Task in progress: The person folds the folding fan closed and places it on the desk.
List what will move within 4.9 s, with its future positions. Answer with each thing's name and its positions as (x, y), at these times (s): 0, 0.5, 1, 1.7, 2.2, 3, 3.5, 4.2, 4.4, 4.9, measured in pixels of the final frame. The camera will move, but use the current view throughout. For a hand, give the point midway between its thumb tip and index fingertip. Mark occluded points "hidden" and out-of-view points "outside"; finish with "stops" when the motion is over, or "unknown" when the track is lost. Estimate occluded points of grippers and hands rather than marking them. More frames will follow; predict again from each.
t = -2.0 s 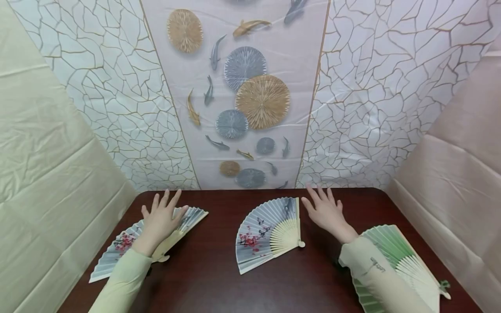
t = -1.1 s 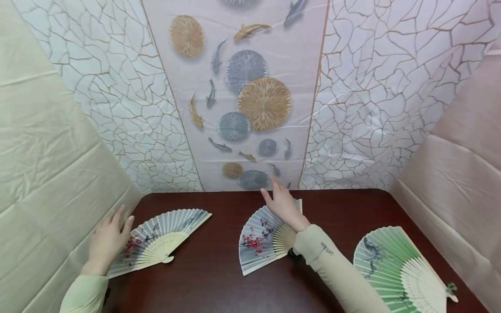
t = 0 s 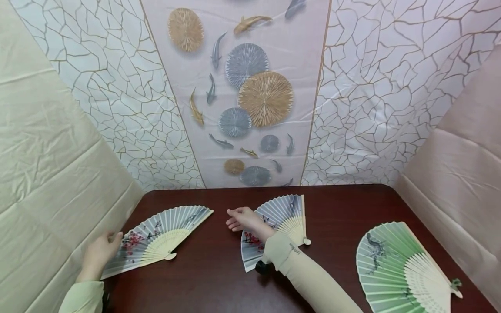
grey folding fan with red blossoms: (160, 236) (160, 236) (162, 236) (170, 234) (177, 232) (186, 230) (192, 230) (193, 210) (196, 201) (207, 178)
left hand: (125, 230) (127, 237) (131, 238) (144, 238) (154, 236) (163, 233) (170, 231) (165, 220) (160, 213) (160, 194)
right hand: (234, 211) (228, 220) (223, 225) (218, 227) (214, 229) (214, 230) (215, 231) (221, 213) (224, 206) (238, 188)

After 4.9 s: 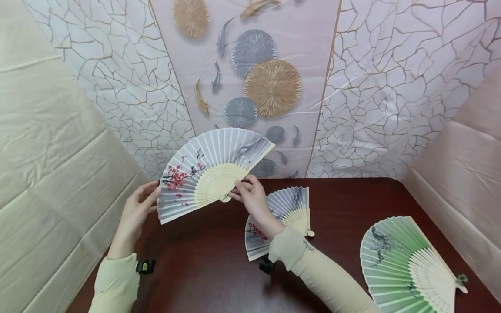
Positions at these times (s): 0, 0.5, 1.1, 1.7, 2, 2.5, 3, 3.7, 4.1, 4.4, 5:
grey folding fan with red blossoms: (212, 170) (225, 149) (236, 138) (259, 126) (262, 126) (272, 136) (273, 144) (269, 146) (268, 148) (267, 150) (267, 155)
left hand: (165, 184) (166, 170) (180, 164) (197, 159) (213, 160) (239, 169) (242, 174) (240, 171) (241, 173) (243, 174) (245, 174)
right hand: (243, 180) (258, 164) (272, 162) (293, 158) (296, 160) (302, 169) (301, 177) (298, 180) (295, 179) (293, 179) (290, 181)

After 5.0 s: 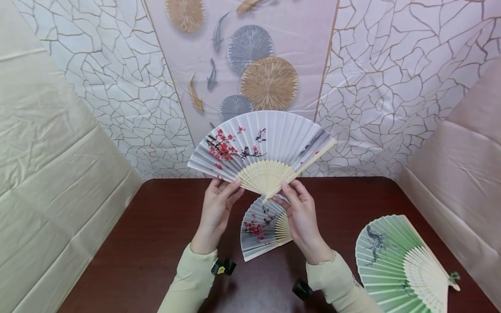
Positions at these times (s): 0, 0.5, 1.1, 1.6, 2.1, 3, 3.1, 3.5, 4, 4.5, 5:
grey folding fan with red blossoms: (263, 154) (261, 159) (260, 160) (256, 163) (256, 165) (257, 167) (257, 167) (257, 170) stops
left hand: (241, 174) (245, 177) (247, 178) (248, 179) (250, 181) (252, 184) (252, 183) (253, 184) (255, 186) stops
right hand: (287, 180) (285, 182) (283, 182) (278, 184) (275, 186) (271, 189) (271, 190) (269, 191) (269, 191) stops

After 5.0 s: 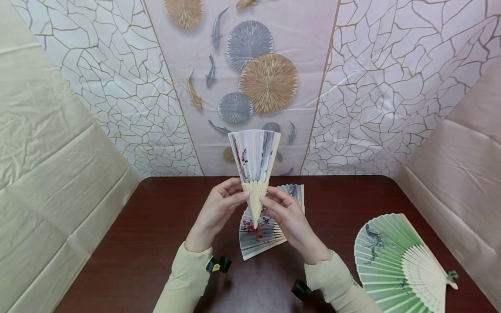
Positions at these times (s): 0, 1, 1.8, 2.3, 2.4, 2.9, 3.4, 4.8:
grey folding fan with red blossoms: (255, 172) (255, 174) (256, 174) (257, 174) (257, 176) (257, 176) (257, 177) (257, 182)

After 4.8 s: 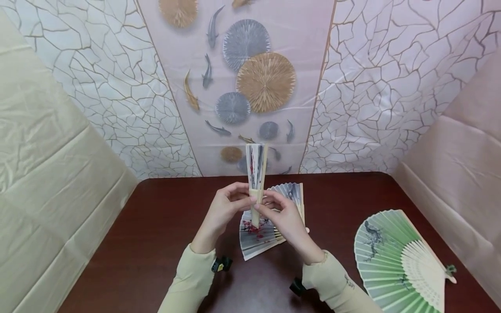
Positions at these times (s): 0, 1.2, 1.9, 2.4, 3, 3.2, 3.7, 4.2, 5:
grey folding fan with red blossoms: (256, 183) (244, 187) (210, 181) (188, 183) (175, 189) (175, 193) (176, 208) (177, 222) (175, 232)
left hand: (260, 192) (247, 182) (205, 161) (180, 157) (165, 164) (166, 169) (170, 185) (170, 201) (171, 212)
right hand: (262, 198) (253, 215) (234, 216) (213, 216) (202, 218) (201, 220) (199, 232) (197, 242) (193, 250)

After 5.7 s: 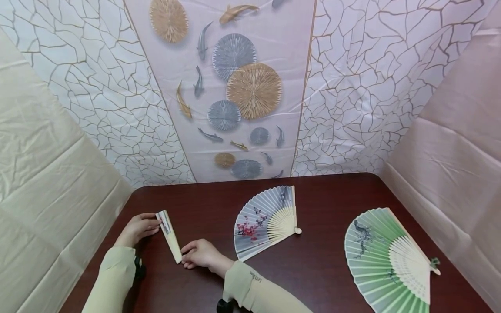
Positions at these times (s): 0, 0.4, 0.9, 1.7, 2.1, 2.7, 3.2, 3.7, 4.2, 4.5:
grey folding fan with red blossoms: (268, 219) (268, 219) (268, 219) (268, 219) (268, 219) (267, 219) (268, 220) (268, 216) (265, 206) (263, 201)
left hand: (164, 217) (160, 211) (180, 199) (231, 213) (235, 221) (239, 227) (239, 227) (237, 225) (232, 214) (229, 208)
right hand: (187, 254) (194, 246) (235, 208) (295, 190) (301, 196) (297, 206) (299, 206) (302, 203) (302, 196) (301, 191)

